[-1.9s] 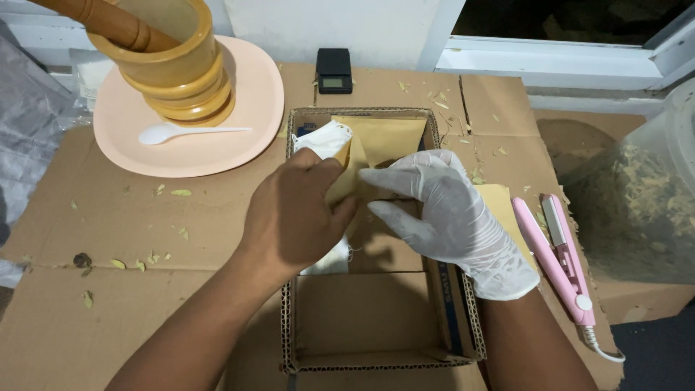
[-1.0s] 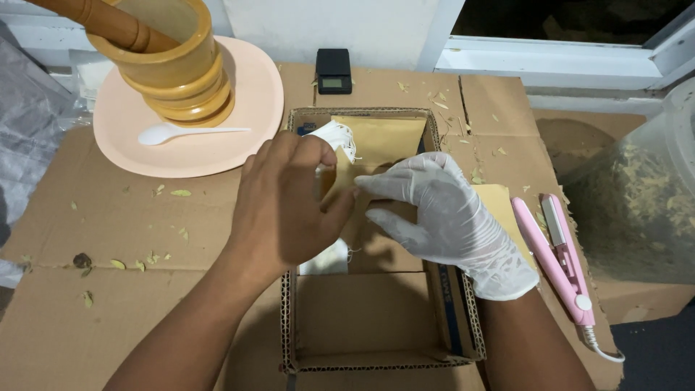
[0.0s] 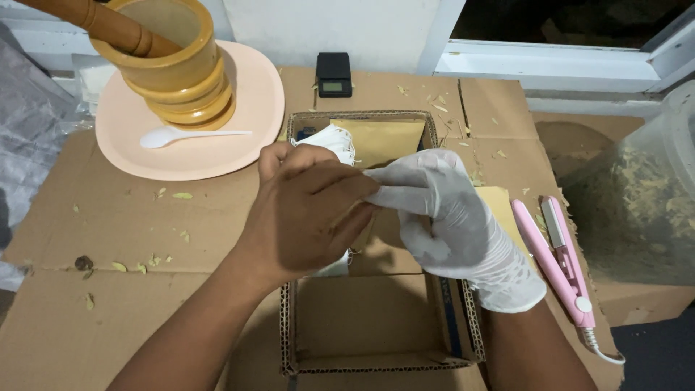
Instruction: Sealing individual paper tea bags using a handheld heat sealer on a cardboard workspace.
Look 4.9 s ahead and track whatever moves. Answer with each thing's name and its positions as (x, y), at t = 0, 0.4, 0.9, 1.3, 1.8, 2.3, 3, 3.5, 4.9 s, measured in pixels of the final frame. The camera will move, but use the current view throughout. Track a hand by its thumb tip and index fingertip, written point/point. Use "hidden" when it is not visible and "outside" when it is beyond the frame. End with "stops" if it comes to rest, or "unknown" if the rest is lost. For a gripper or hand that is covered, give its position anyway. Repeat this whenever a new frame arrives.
pink handheld heat sealer: (556, 261) (556, 261) (556, 261) (556, 261) (556, 261) (556, 261) (576, 257) (620, 223) (405, 158)
brown kraft paper pouch: (378, 217) (378, 217) (378, 217) (378, 217) (378, 217) (378, 217) (378, 217) (378, 217) (362, 201)
left hand: (373, 199)/(376, 189) (393, 215)/(404, 201) (397, 212)/(406, 190) (367, 212)/(379, 178) (414, 230)/(415, 176) (572, 290)/(603, 211) (572, 302)/(576, 253) (573, 232)/(640, 190) (328, 186)/(326, 185)
right hand: (419, 198)/(361, 195) (368, 239)/(357, 207) (365, 237)/(343, 196) (388, 213)/(374, 182) (417, 208)/(411, 175) (559, 236)/(577, 223) (558, 283)/(578, 252) (612, 256)/(644, 216) (403, 189)/(405, 128)

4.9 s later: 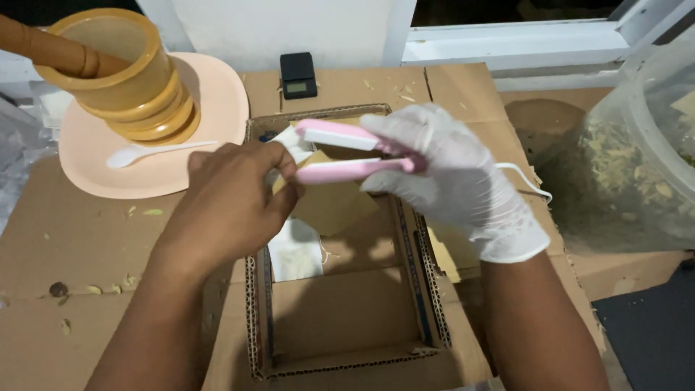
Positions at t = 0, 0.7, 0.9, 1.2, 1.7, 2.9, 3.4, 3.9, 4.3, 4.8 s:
pink handheld heat sealer: (364, 154) (381, 159) (384, 154) (373, 160) (372, 163) (357, 157) (357, 158) (353, 160) (358, 161) (357, 165)
brown kraft paper pouch: (331, 200) (343, 190) (344, 187) (343, 192) (345, 191) (340, 193) stops
left hand: (293, 189)/(292, 188) (327, 192)/(294, 138) (319, 182)/(300, 148) (321, 180)/(297, 162) (325, 185)/(303, 167) (328, 172)/(321, 143) (329, 181)/(323, 150) (325, 189)/(309, 128) (327, 189)/(313, 129) (324, 184)/(315, 131)
right hand: (366, 185)/(358, 124) (390, 169)/(382, 147) (389, 166)/(386, 141) (384, 180)/(373, 140) (380, 178)/(371, 145) (368, 167)/(365, 139) (358, 171)/(356, 142) (352, 179)/(353, 145) (359, 177)/(361, 142) (358, 181)/(357, 148)

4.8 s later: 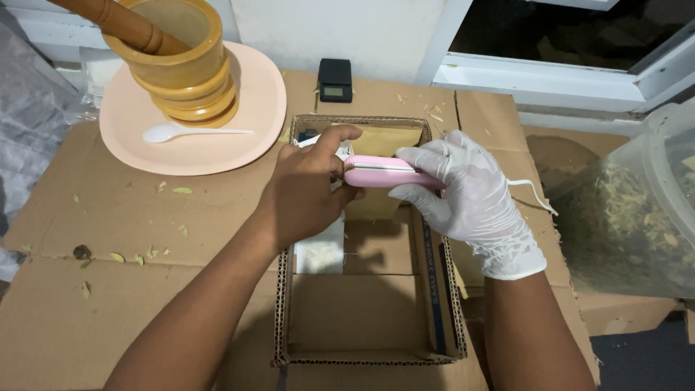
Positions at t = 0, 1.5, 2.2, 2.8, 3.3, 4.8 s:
left hand: (358, 186)/(357, 135) (357, 192)/(366, 151) (358, 190)/(365, 148) (351, 187)/(359, 141) (356, 188)/(363, 147) (361, 194)/(367, 156)
right hand: (393, 188)/(397, 157) (398, 186)/(398, 164) (399, 190)/(398, 165) (399, 191)/(398, 157) (402, 187)/(400, 161) (398, 180)/(396, 174)

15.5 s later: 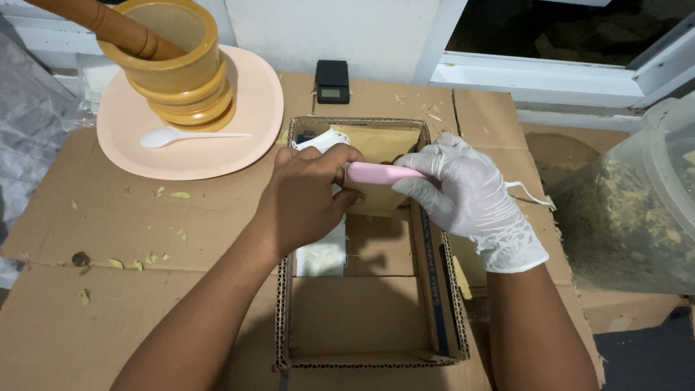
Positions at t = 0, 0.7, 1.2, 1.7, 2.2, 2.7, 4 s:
pink handheld heat sealer: (392, 174) (392, 174) (392, 174) (396, 180) (416, 148) (418, 144) (477, 186)
brown kraft paper pouch: (378, 195) (378, 196) (378, 196) (380, 200) (375, 182) (371, 183) hidden
left hand: (354, 193)/(360, 166) (354, 193)/(359, 166) (353, 192)/(360, 165) (360, 193)/(362, 157) (355, 185)/(354, 138) (342, 182)/(340, 138) (455, 207)/(466, 147)
right hand: (394, 182)/(393, 175) (395, 181)/(395, 175) (393, 182)/(393, 175) (397, 188)/(397, 173) (408, 176)/(421, 135) (404, 171)/(425, 124) (459, 220)/(471, 164)

